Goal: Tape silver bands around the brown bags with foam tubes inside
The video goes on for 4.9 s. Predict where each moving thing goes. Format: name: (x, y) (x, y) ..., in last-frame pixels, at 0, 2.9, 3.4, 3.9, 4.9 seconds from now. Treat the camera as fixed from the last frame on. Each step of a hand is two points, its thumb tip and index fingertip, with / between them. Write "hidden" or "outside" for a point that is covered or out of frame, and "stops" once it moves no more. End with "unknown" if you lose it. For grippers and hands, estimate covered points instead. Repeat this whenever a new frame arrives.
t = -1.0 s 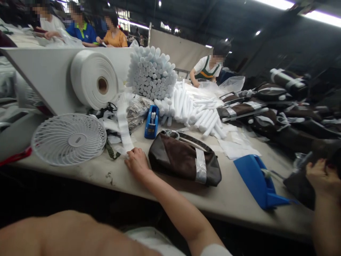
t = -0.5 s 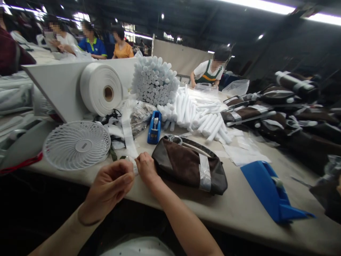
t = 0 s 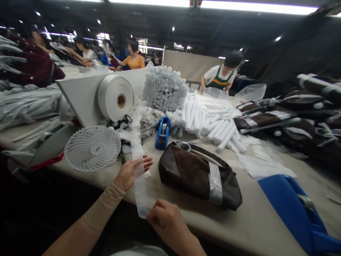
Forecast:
brown leather handbag: (198, 177) (205, 185) (188, 165) (195, 182) (200, 183)
silver band strip: (140, 174) hidden hidden (175, 228) (166, 200)
left hand: (144, 157)/(147, 156) (195, 150)/(196, 151) (189, 148)/(190, 148) (188, 144)/(188, 148) (182, 165)/(187, 163)

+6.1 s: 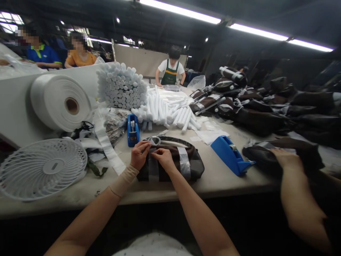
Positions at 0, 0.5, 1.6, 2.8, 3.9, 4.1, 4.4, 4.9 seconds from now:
silver band strip: (153, 165) (154, 166) (155, 157) (155, 160) (154, 159) (154, 160) (154, 161) (155, 168)
left hand: (150, 145)/(152, 144) (151, 146)/(153, 144) (156, 172)/(158, 163) (155, 173)/(158, 163) (156, 176)/(158, 165) stops
right hand: (151, 153)/(153, 155) (152, 158)/(154, 160) (159, 146)/(160, 146) (156, 156)/(162, 153) (147, 134)/(149, 135) (136, 127)/(138, 129) (133, 128)/(136, 129) (132, 132)/(135, 134)

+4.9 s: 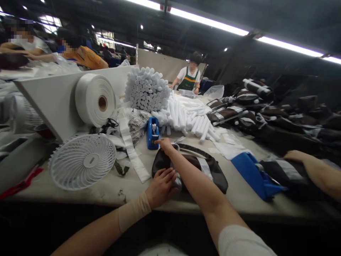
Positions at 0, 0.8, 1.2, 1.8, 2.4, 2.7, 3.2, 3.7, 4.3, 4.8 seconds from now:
silver band strip: (177, 178) (175, 170) stops
left hand: (178, 188)/(179, 176) (176, 187)/(179, 171) (176, 188)/(179, 176) (175, 187)/(178, 175) (176, 187)/(178, 175) (175, 188)/(178, 171) (171, 187)/(178, 175) stops
right hand: (156, 137)/(159, 139) (180, 177)/(178, 178) (179, 178)/(184, 180) (185, 173)/(181, 174) (190, 177)/(182, 178) (186, 176)/(178, 176) (184, 173)/(176, 175) (188, 177)/(176, 178) (188, 181)/(186, 178) (177, 181)/(176, 178)

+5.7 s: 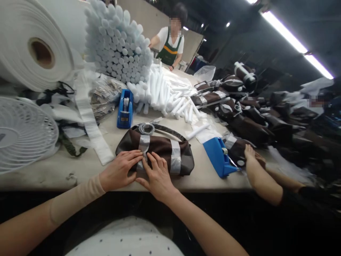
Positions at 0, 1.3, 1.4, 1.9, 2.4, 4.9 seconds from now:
brown leather handbag: (157, 153) (165, 158) (166, 158) (169, 164) (172, 165) (152, 149)
silver band strip: (143, 149) (147, 153) (145, 155) (149, 161) (150, 162) (128, 150)
left hand: (134, 171)/(145, 158) (152, 168)/(151, 139) (138, 151)/(131, 132) (138, 153)/(138, 147) (139, 160)/(130, 143) (121, 143)/(126, 146)
right hand: (136, 179)/(141, 161) (180, 154)/(183, 143) (192, 153)/(195, 145) (195, 162)/(196, 157) (208, 160)/(207, 153) (243, 162)/(239, 153)

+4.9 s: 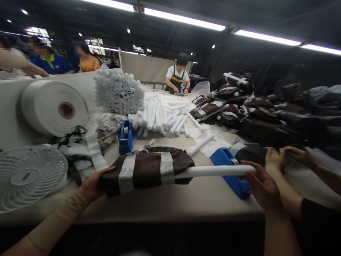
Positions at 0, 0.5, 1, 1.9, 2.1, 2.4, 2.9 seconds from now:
brown leather handbag: (148, 171) (155, 172) (154, 174) (153, 180) stops
silver band strip: (127, 174) (136, 174) (138, 179) (142, 190) (142, 186) (142, 186) (141, 181)
white foam tube: (216, 171) (198, 177) hidden hidden hidden hidden hidden
right hand: (246, 172)/(243, 162) (201, 179)/(202, 170) (203, 166)/(205, 154) (178, 155)/(176, 155) (177, 160)/(173, 160) (178, 162)/(172, 160) (192, 155)/(191, 153)

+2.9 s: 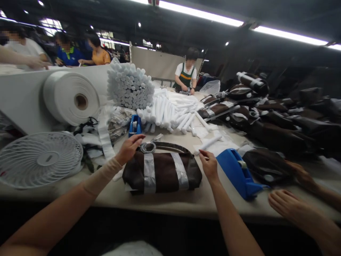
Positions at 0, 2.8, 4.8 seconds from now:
left hand: (142, 140)/(146, 137) (192, 152)/(189, 153) unknown
right hand: (199, 152)/(198, 150) (212, 187)/(206, 192) unknown

